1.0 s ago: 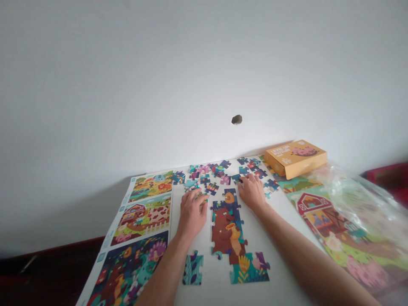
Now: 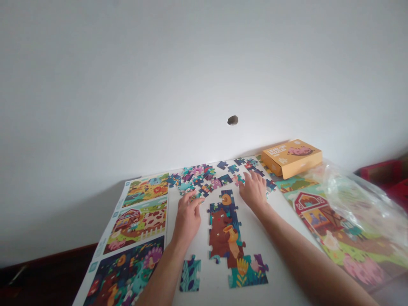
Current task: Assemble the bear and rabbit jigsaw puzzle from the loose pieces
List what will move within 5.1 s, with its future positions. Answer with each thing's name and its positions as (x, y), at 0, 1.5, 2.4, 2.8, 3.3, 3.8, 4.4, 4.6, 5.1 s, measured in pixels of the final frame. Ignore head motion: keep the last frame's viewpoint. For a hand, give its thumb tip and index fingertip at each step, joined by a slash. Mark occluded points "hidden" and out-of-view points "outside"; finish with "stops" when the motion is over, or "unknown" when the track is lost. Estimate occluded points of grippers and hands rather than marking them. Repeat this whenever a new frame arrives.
navy and teal puzzle piece: (270, 184) (261, 181) (262, 181) (261, 179) (251, 175) hidden hidden hidden (262, 174)
left hand: (195, 204)/(204, 200) (216, 225)/(226, 222) (217, 227)/(225, 223) stops
right hand: (241, 181)/(243, 175) (261, 187)/(259, 183) (261, 187)/(267, 184) (259, 182)/(265, 179) (247, 177)/(250, 173) (247, 163)/(252, 160) (250, 159)/(249, 159) (250, 159)/(249, 162) (240, 164)/(241, 162)

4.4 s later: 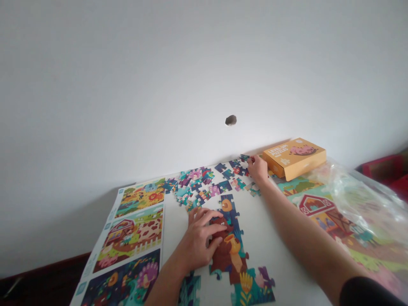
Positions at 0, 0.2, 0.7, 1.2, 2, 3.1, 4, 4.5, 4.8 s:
left hand: (219, 238)/(228, 231) (219, 238)/(227, 231) (219, 238)/(228, 231) (219, 239)/(229, 229) (224, 244)/(229, 230) (218, 226)/(224, 219) (214, 222)/(220, 216) (203, 217)/(209, 211) (198, 214)/(198, 201)
right hand: (250, 160)/(249, 160) (250, 160)/(250, 163) (240, 165)/(241, 164) (229, 176)/(229, 173) (215, 194)/(212, 185) (216, 188)/(216, 183) (233, 189)/(230, 183) stops

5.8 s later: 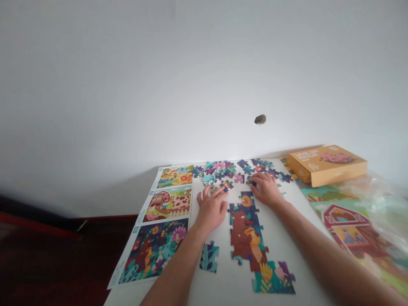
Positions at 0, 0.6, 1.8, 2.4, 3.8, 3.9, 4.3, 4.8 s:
dark blue puzzle piece with orange pattern: (227, 184) (227, 187) (234, 184) (267, 210) stops
left hand: (224, 203)/(229, 196) (227, 204)/(231, 198) (229, 204)/(234, 195) (237, 219)/(242, 212) stops
right hand: (252, 185)/(248, 181) (237, 197)/(230, 186) (238, 188)/(236, 179) (272, 209)/(261, 200) (268, 216)/(259, 205) stops

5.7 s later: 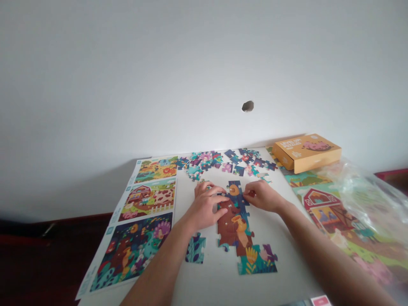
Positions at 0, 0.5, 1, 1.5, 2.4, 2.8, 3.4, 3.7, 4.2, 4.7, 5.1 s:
teal and white puzzle piece: (264, 177) (264, 177) (264, 177) (264, 177) (264, 177) (264, 177) (264, 177) (261, 172) (261, 168) (261, 161) (252, 167)
left hand: (226, 209)/(230, 203) (223, 207)/(227, 203) (225, 211)/(230, 202) (226, 213)/(231, 202) (205, 188)/(203, 180) (205, 188)/(203, 180) (202, 187)/(204, 180) (203, 187)/(206, 181) (204, 187)/(206, 182) (206, 188)/(209, 184) (217, 193)/(219, 183)
right hand: (248, 195)/(248, 199) (265, 177)/(262, 177) (255, 179)/(254, 174) (252, 178)/(249, 174) (252, 178)/(249, 174) (254, 174)/(250, 172) (273, 165)/(270, 159) (256, 174)/(264, 173) (256, 172)/(259, 170) (254, 171)/(255, 161) (250, 174)/(250, 162)

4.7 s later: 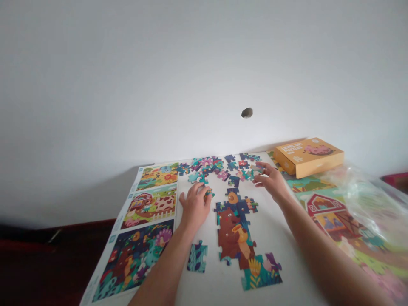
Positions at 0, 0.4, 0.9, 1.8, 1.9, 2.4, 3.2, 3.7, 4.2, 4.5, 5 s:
teal and white puzzle piece: (259, 169) (253, 174) (244, 185) (244, 189) (244, 186) (256, 189) (283, 259) (279, 254) (265, 230) (263, 228) (265, 216)
left hand: (207, 195)/(210, 190) (217, 199)/(219, 189) (231, 225)/(236, 212) (232, 224)/(236, 211) (232, 224)/(236, 210) (230, 220)/(236, 211) outside/(280, 276) outside/(278, 275) outside/(277, 274) outside/(273, 273) outside/(274, 273)
right hand: (254, 176)/(255, 166) (251, 180)/(251, 167) (246, 182)/(247, 182) (245, 183)/(246, 182) (247, 182)/(245, 177) (261, 190)/(259, 188) (297, 280)/(282, 251) (292, 269)/(279, 249) (270, 244)/(264, 228) (269, 246)/(262, 229) (270, 227)/(263, 214)

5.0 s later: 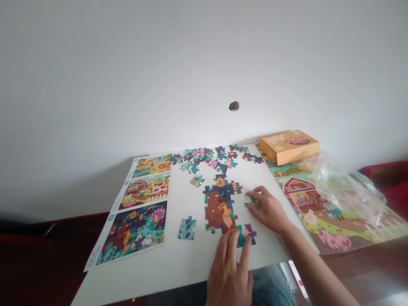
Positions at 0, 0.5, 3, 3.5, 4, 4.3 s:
teal and white puzzle piece: (251, 200) (255, 193) (259, 194) stops
left hand: (249, 266)/(250, 238) (188, 251)/(187, 236) unknown
right hand: (251, 205)/(246, 196) (252, 206)/(246, 204) unknown

